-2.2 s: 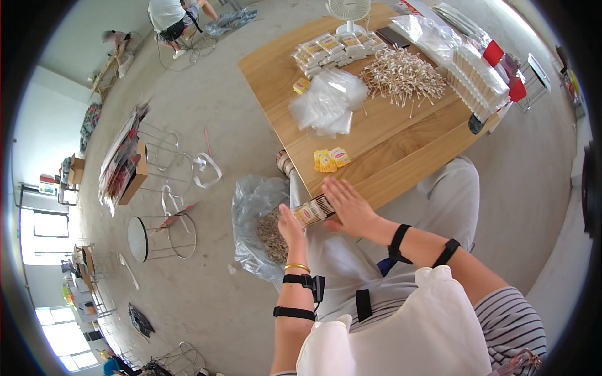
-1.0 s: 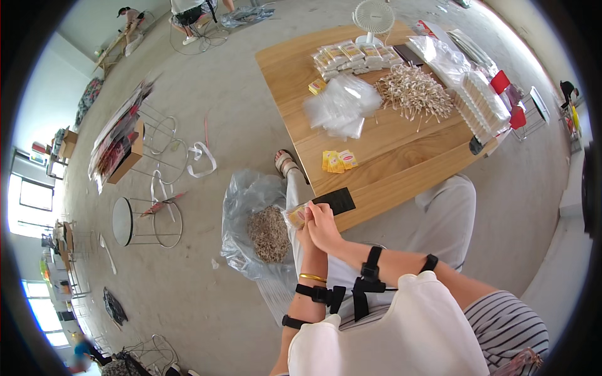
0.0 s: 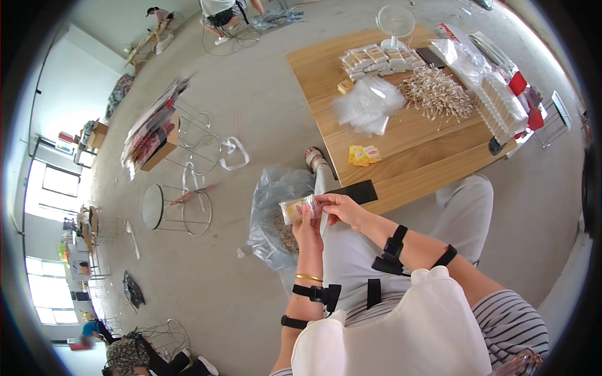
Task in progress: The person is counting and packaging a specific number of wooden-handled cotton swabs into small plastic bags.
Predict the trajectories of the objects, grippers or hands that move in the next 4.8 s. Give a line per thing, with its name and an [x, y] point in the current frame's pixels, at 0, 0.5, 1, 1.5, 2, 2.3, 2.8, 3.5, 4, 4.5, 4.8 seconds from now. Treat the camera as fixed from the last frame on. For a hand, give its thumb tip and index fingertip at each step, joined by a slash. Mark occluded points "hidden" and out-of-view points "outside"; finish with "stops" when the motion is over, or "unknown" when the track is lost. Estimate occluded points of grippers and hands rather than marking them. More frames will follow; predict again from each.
filled cotton swab packet: [298, 210] [302, 199] [330, 193] [381, 202] [395, 204] [392, 198] [393, 197] [387, 191] [377, 189] [376, 199] [376, 198]
left hand: [304, 205]/[304, 201] [308, 195]/[310, 187] [340, 194]/[336, 174] [380, 203]/[373, 184] [386, 201]/[385, 188] [391, 199]/[388, 181] [378, 185]/[378, 181] [378, 176]/[369, 174] [380, 177]/[371, 182] [376, 190]/[368, 191] [378, 189]/[370, 184]
right hand: [324, 208]/[313, 200] [329, 195]/[316, 186] [365, 200]/[359, 190] [398, 193]/[398, 189] [405, 197]/[408, 190] [408, 190]/[402, 184] [407, 180]/[402, 178] [396, 175]/[396, 175] [385, 176]/[390, 179] [385, 197]/[392, 196] [378, 195]/[386, 192]

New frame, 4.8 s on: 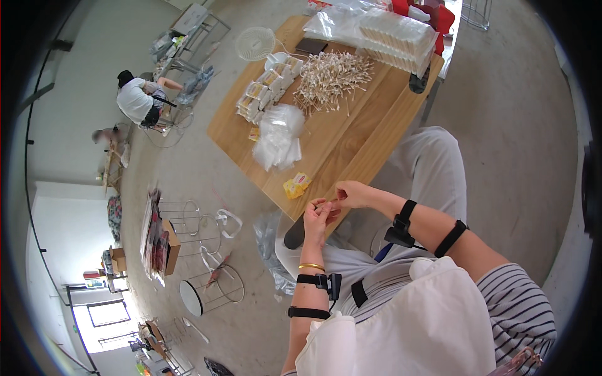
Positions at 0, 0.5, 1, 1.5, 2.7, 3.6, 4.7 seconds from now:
filled cotton swab packet: [332, 210] [335, 200] [321, 185] [318, 210] [294, 159] [262, 88] [251, 103]
left hand: [328, 202]/[323, 200] [343, 210]/[338, 205] [321, 214]/[311, 197] [328, 243]/[284, 235] [292, 160]/[285, 152] [254, 87]/[241, 83] [262, 175]/[260, 175]
right hand: [331, 208]/[340, 199] [327, 197]/[330, 193] [332, 175]/[331, 172] [324, 203]/[319, 200] [342, 153]/[336, 157] [340, 155]/[337, 161] [336, 159]/[337, 162]

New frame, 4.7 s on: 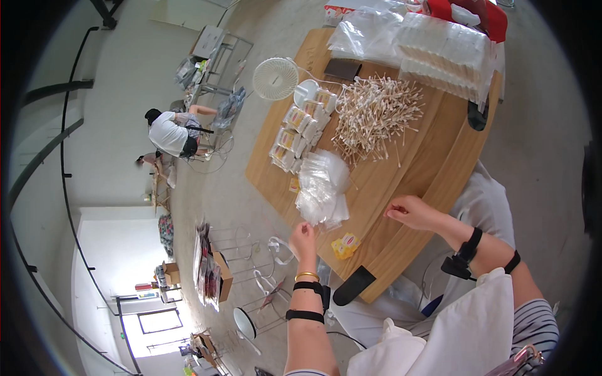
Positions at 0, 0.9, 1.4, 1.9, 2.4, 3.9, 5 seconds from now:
small empty clear plastic bag: [312, 222] [358, 287] [355, 321] [351, 324] [339, 292] [344, 292] [345, 292]
left hand: [309, 224]/[308, 222] [360, 281]/[358, 280] [378, 315]/[342, 301] [369, 319]/[343, 314] [350, 295]/[334, 284] [366, 279]/[341, 265] [393, 197]/[372, 184]
right hand: [388, 214]/[389, 216] [363, 283]/[365, 275] [369, 308]/[368, 303] [365, 310]/[366, 304] [385, 290]/[387, 287] [411, 211]/[410, 204] [378, 169]/[375, 161]

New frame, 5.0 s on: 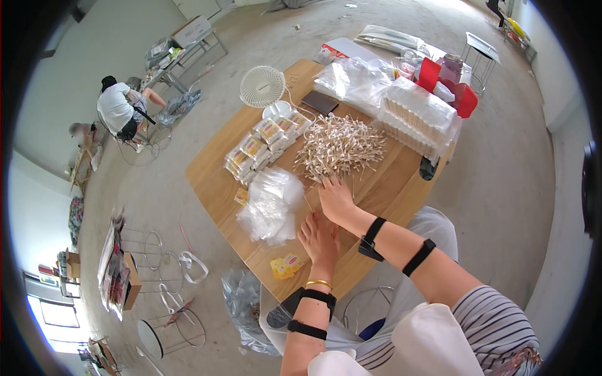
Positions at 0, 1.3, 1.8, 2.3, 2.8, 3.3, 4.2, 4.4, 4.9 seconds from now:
small bunch of wooden cotton swabs: [328, 180] [340, 236] [346, 231] [352, 238] [351, 237] [349, 239] [340, 241] stops
left hand: [334, 226]/[316, 211] [349, 253]/[330, 232] [352, 242]/[332, 221] [357, 257]/[344, 235] [358, 256]/[343, 234] [359, 257]/[341, 235] [346, 252]/[327, 229] [346, 250]/[327, 229] [357, 269]/[340, 245]
right hand: [324, 198]/[322, 190] [341, 243]/[334, 231] [336, 191]/[350, 176] [353, 209]/[353, 207] [337, 194]/[333, 191] [325, 197]/[326, 197] [353, 210]/[345, 209] [342, 220]/[334, 219] [356, 213]/[350, 211]

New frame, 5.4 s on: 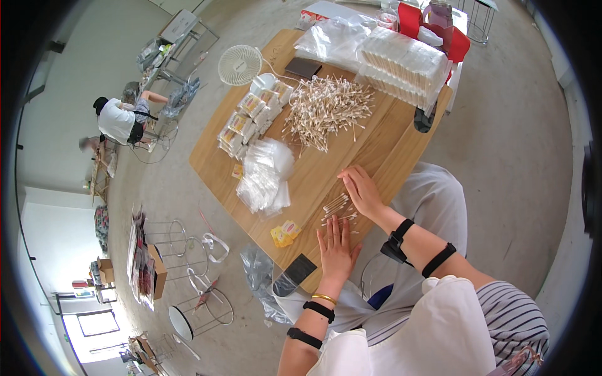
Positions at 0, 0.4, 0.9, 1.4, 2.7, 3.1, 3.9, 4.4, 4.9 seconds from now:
left hand: [360, 244]/[343, 219] [359, 231]/[335, 207] [360, 225]/[333, 203] [359, 230]/[335, 207] [351, 223]/[314, 200] [354, 221]/[318, 196] [338, 221]/[307, 207] [340, 216]/[311, 200] [362, 218]/[332, 200]
right hand: [346, 177]/[342, 176] [345, 177]/[341, 176] [346, 177]/[341, 176] [346, 177]/[341, 176] [335, 193]/[327, 190] [358, 179]/[346, 177] [351, 194]/[344, 186] [354, 189]/[348, 181] [344, 193]/[340, 186]

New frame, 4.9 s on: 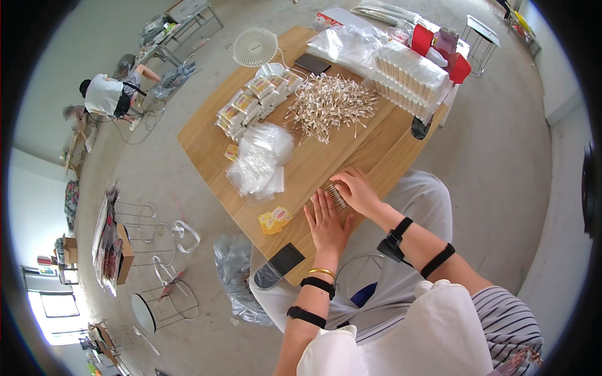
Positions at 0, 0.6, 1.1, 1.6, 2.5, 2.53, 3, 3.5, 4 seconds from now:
small bunch of wooden cotton swabs: [333, 197] [333, 198] [333, 203] [326, 205] stops
yellow label card: hidden hidden hidden [267, 220] [263, 208] [263, 207] [313, 219] [325, 209] [324, 207]
left hand: [352, 214]/[324, 193] [351, 213]/[325, 192] [346, 220]/[319, 198] [337, 213]/[306, 198] [268, 209]/[266, 210] [269, 208]/[268, 210] [310, 217]/[307, 214] [319, 203]/[313, 197] [271, 231]/[267, 232]
right hand: [338, 186]/[334, 180] [331, 171]/[333, 169] [344, 215]/[342, 183] [334, 217]/[331, 186] unknown

